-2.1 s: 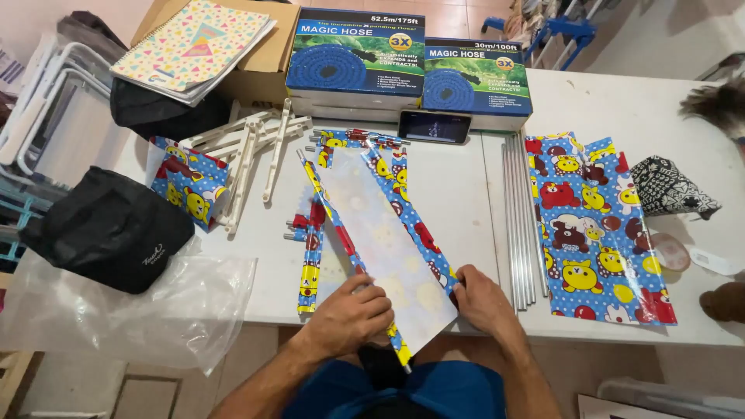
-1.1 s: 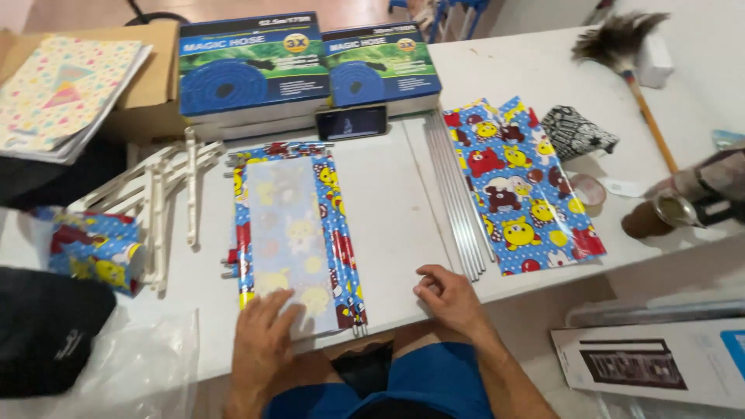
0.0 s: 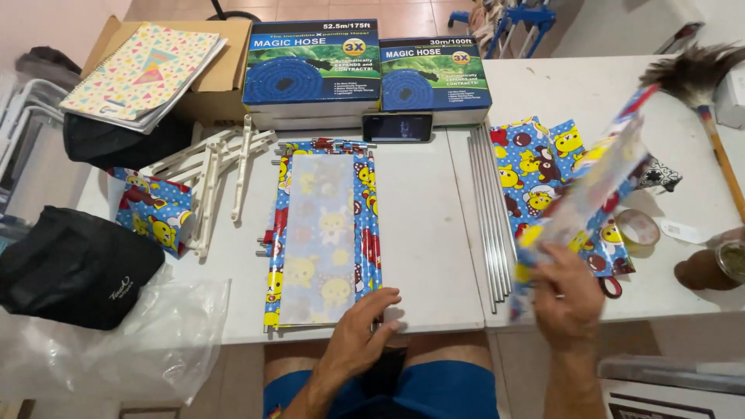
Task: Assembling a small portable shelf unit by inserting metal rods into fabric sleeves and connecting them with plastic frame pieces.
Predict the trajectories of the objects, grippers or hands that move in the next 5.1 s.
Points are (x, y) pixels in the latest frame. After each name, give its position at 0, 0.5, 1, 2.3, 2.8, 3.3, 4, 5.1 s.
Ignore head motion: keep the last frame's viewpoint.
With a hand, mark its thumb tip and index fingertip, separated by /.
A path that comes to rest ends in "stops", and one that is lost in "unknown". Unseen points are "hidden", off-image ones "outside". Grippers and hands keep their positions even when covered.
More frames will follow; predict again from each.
cartoon-print fabric sleeve: (585, 192) (368, 299) (363, 296) (316, 289) stops
silver metal rod: hidden hidden hidden (480, 227) (462, 217) stops
left hand: (398, 322)/(400, 297) (347, 267)/(349, 251) (348, 234)/(347, 238) (362, 242)/(367, 231) stops
right hand: (536, 267)/(534, 265) outside/(352, 402) (420, 315)/(425, 312) (477, 273)/(490, 248) (460, 266)/(456, 255) stops

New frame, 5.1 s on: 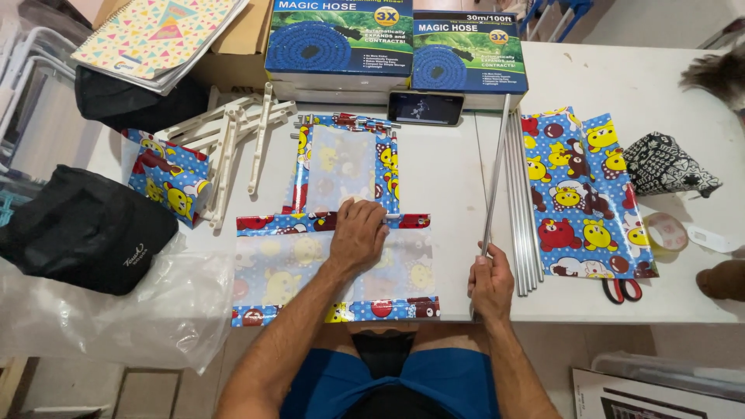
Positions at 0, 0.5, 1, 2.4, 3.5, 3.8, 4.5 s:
cartoon-print fabric sleeve: (333, 269) (333, 270) (334, 274) (327, 281) (342, 274) (346, 269) (356, 250)
silver metal rod: (490, 207) (490, 208) (490, 218) (532, 285) (473, 268) (471, 252) (463, 250)
left hand: (387, 226)/(385, 215) (388, 226)/(385, 215) (384, 229)/(386, 230) (399, 241)/(396, 238) (461, 270)/(450, 256) (460, 257)/(449, 244) (422, 232)/(418, 228)
right hand: (484, 258)/(479, 246) (484, 258)/(480, 246) (473, 268)/(478, 254) (555, 295)/(558, 293) (476, 277)/(479, 252) (531, 252)/(531, 244) (468, 238)/(463, 224)

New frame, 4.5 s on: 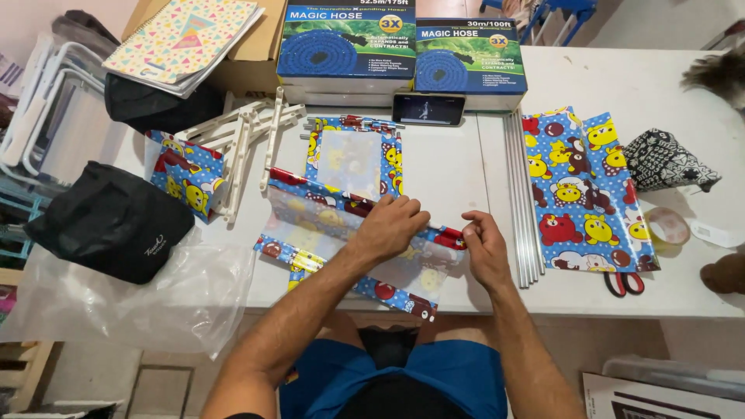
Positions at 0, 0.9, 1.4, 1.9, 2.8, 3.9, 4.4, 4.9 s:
cartoon-print fabric sleeve: (361, 242) (347, 226) stops
silver metal rod: hidden (510, 208) (535, 205) (440, 230) (493, 259) (520, 313) (481, 257) (488, 240)
left hand: (425, 224)/(421, 222) (428, 285)/(428, 265) (427, 276)/(425, 266) (428, 274)/(425, 266) (419, 267)/(422, 261) (408, 268)/(416, 255) (413, 271)/(418, 263) (421, 279)/(419, 266)
right hand: (469, 230)/(465, 218) (507, 248)/(514, 256) (517, 259)/(509, 247) (464, 264)/(458, 273) (517, 301)/(505, 293) (539, 328)/(534, 318) (492, 285)/(493, 270) (504, 276)/(498, 257)

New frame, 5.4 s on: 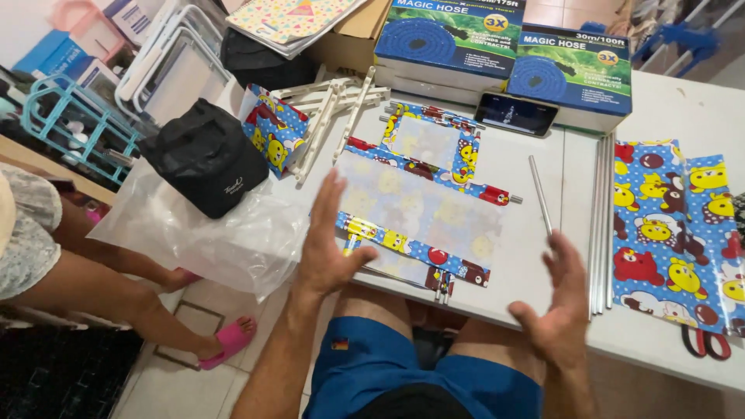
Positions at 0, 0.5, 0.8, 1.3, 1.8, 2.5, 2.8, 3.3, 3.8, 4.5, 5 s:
left hand: (377, 255)/(346, 178) (308, 274)/(270, 210) (297, 293)/(263, 200) (211, 270)/(234, 199) (201, 268)/(230, 199) (201, 265)/(233, 199) (206, 267)/(239, 201) (235, 308)/(276, 196) (233, 271)/(223, 159) (359, 229)/(364, 251) (321, 283)/(299, 197)
right hand: (514, 309)/(558, 236) (457, 314)/(491, 244) (557, 321)/(635, 254) outside outside (733, 360)/(725, 290) (726, 363)/(720, 287) (646, 355)/(694, 241) (677, 385)/(708, 258) (571, 271)/(557, 287) (609, 342)/(690, 254)

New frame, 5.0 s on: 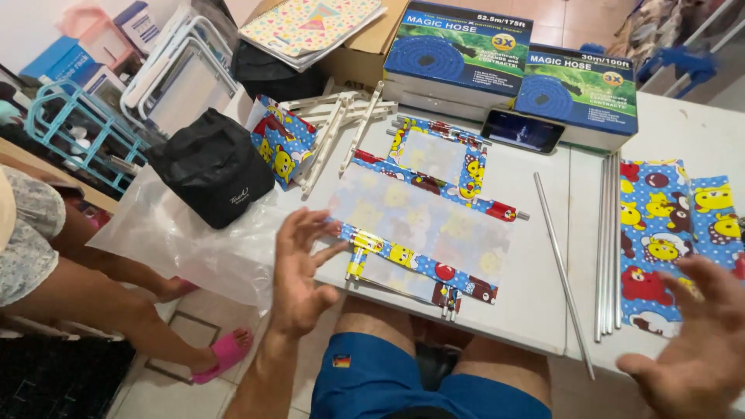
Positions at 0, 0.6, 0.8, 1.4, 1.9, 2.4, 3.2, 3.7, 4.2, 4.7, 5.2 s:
cartoon-print fabric sleeve: (421, 226) (421, 226) (421, 226) (421, 226) (421, 226) (421, 226) (421, 226) (424, 210) (429, 205) stops
silver metal rod: (563, 275) (563, 275) (563, 275) (563, 275) (563, 275) (563, 275) (563, 275) (572, 257) (569, 276) (607, 330) (611, 346)
left hand: (332, 300)/(307, 209) (248, 305)/(135, 244) (266, 289)/(186, 214) (306, 293)/(241, 212) (317, 299)/(274, 188) (425, 223)/(441, 165) (484, 302)/(486, 277) (484, 289)/(484, 280) (482, 283)/(481, 281) (470, 270)/(475, 265) (470, 273)/(475, 269)
right hand: (625, 362)/(707, 273) outside/(653, 322) (624, 368)/outside (626, 358)/(696, 301) (711, 372)/(682, 285) (591, 349)/(600, 246) (522, 242)/(561, 230) (560, 276)/(567, 266) (559, 300)/(555, 285) (600, 351)/(598, 340) (600, 361)/(601, 351)

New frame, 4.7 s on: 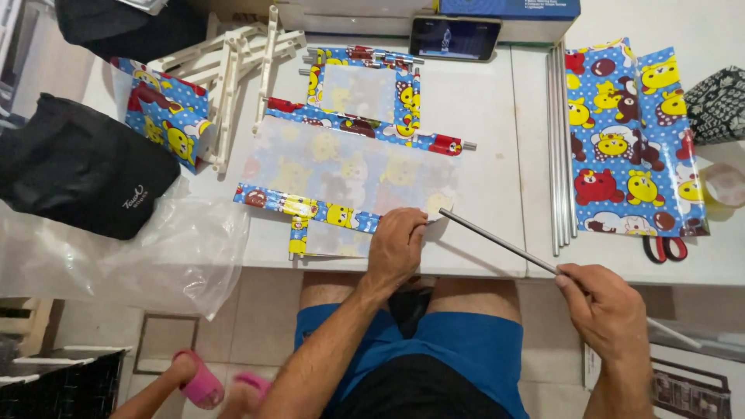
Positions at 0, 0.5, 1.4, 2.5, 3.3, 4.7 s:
silver metal rod: (565, 276) (570, 290) (583, 297) (591, 295) (590, 300) (587, 304)
left hand: (421, 227)/(426, 220) (422, 230)/(426, 224) (423, 233)/(426, 231) (423, 234)/(426, 232) (424, 235)/(427, 232) (424, 240)/(427, 238)
right hand: (561, 281)/(559, 268) (563, 289)/(562, 278) (571, 296)/(570, 283) (576, 292)/(580, 281) (572, 294)/(574, 283) (569, 298)/(571, 289)

